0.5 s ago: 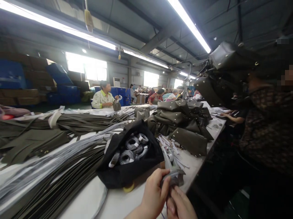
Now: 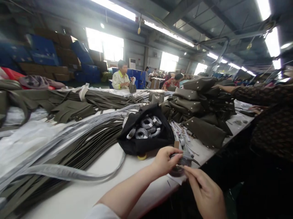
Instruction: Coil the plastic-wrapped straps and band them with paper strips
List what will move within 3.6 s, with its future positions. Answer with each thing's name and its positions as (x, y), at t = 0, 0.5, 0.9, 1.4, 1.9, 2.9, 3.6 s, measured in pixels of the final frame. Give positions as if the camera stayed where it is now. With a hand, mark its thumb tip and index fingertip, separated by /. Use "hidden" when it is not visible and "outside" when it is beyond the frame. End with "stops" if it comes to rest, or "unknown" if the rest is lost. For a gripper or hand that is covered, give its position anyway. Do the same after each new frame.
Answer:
coiled plastic-wrapped strap: (178, 165) (185, 178) (186, 182) (185, 181) (181, 176) (175, 162) (178, 160)
white and tan paper strip: (178, 156) (186, 167) (188, 174) (187, 180) (187, 171) (181, 162) (184, 161)
left hand: (181, 156)/(183, 156) (190, 178)/(188, 157) (189, 185)/(192, 159) (191, 192)/(184, 183) (187, 176)/(190, 169) (184, 160)/(182, 157) (183, 159)/(183, 153)
right hand: (187, 175)/(182, 168) (189, 169)/(188, 170) (187, 173)/(188, 174) (188, 177)/(187, 182) (194, 176)/(185, 168) (189, 151)/(188, 155) (189, 169)/(187, 174)

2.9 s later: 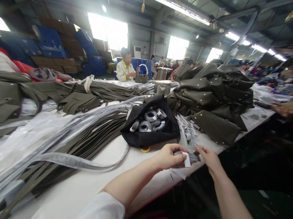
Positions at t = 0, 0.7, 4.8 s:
left hand: (191, 158)/(188, 154) (190, 157)/(189, 150) (127, 139)/(121, 145)
right hand: (196, 147)/(195, 151) (196, 169)/(193, 173) unknown

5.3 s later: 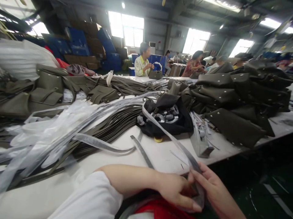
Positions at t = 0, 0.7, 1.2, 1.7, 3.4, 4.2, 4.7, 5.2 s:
long plastic-wrapped olive strap: (190, 159) (198, 173) (228, 180) (211, 181) (216, 168) (222, 169) (225, 169) (225, 166)
left hand: (198, 210)/(194, 203) (210, 178)/(210, 191) (193, 146)/(195, 159) (191, 149)/(178, 158) unknown
right hand: (194, 174)/(189, 174) (213, 177)/(203, 168) (229, 181)/(224, 194) (224, 186)/(226, 206) (207, 165)/(204, 161) (193, 171)/(193, 170) (244, 178)/(238, 172) (243, 176)/(238, 171)

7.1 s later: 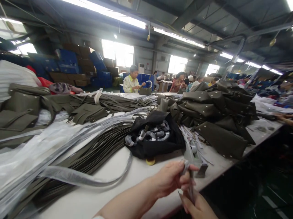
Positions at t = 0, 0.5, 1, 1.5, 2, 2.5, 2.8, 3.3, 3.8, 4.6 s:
long plastic-wrapped olive strap: (189, 176) (202, 184) (180, 163) (191, 181) (201, 187) (178, 159) (182, 162) (193, 189) (194, 175) (187, 203)
left hand: (183, 162)/(196, 171) (200, 183)/(200, 205) (185, 166)/(180, 162) (184, 160)/(197, 184) (203, 193)/(193, 196) (169, 144)/(182, 159) (191, 170)/(186, 168) (196, 196)/(197, 197) (189, 167)/(195, 172) (202, 201)/(205, 203)
right hand: (180, 195)/(177, 200) (209, 185)/(205, 176) (201, 216)/outside (194, 194)/(189, 186) (220, 194)/(217, 197) (200, 193)/(194, 187) (201, 211)/outside (211, 191)/(210, 204) (192, 187)/(194, 208) (191, 206)/(191, 207)

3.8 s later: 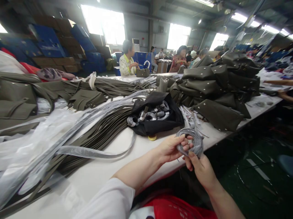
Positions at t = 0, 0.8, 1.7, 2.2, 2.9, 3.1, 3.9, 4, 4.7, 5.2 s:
long plastic-wrapped olive strap: (190, 143) (183, 164) (172, 134) (171, 131) (186, 142) (189, 139) (186, 146) (186, 146) (186, 145) (188, 147)
white and tan paper strip: hidden hidden (176, 154) (189, 138) (179, 134) (180, 129) (182, 139) (183, 139) (185, 145) (185, 146)
left hand: (186, 136)/(191, 140) (195, 160)/(198, 163) (174, 125)/(175, 126) (171, 122)/(172, 121) (186, 140)/(186, 133) (185, 138)/(186, 132) (186, 135)/(187, 135) (187, 137)/(188, 136) (188, 140)/(188, 134) (188, 151)/(191, 137)
right hand: (188, 152)/(189, 166) (186, 165)/(186, 166) (180, 154)/(179, 155) (195, 146)/(195, 151) (185, 147)/(184, 146) (186, 146)/(185, 146) (191, 149)/(189, 147) (191, 149)/(190, 147) (191, 150)/(190, 151) (197, 148)/(196, 146)

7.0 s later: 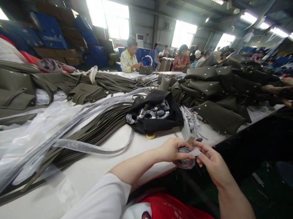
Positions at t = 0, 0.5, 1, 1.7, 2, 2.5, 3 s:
long plastic-wrapped olive strap: (185, 158) (186, 160) (189, 171) (191, 162) (191, 161) (188, 164) (188, 164)
white and tan paper strip: (195, 152) (195, 153) (194, 156) (200, 159) (201, 159) (196, 154) (195, 158)
left hand: (195, 161)/(194, 153) (195, 160)/(193, 152) (201, 169)/(192, 165) (198, 173)/(199, 162) (200, 176)/(200, 164) (199, 162)/(195, 157) (200, 169)/(193, 153)
right hand: (195, 149)/(192, 145) (197, 144)/(196, 152) (195, 148)/(195, 149) (194, 154)/(192, 155) (196, 152)/(198, 161) (200, 146)/(197, 150) (195, 157)/(193, 157)

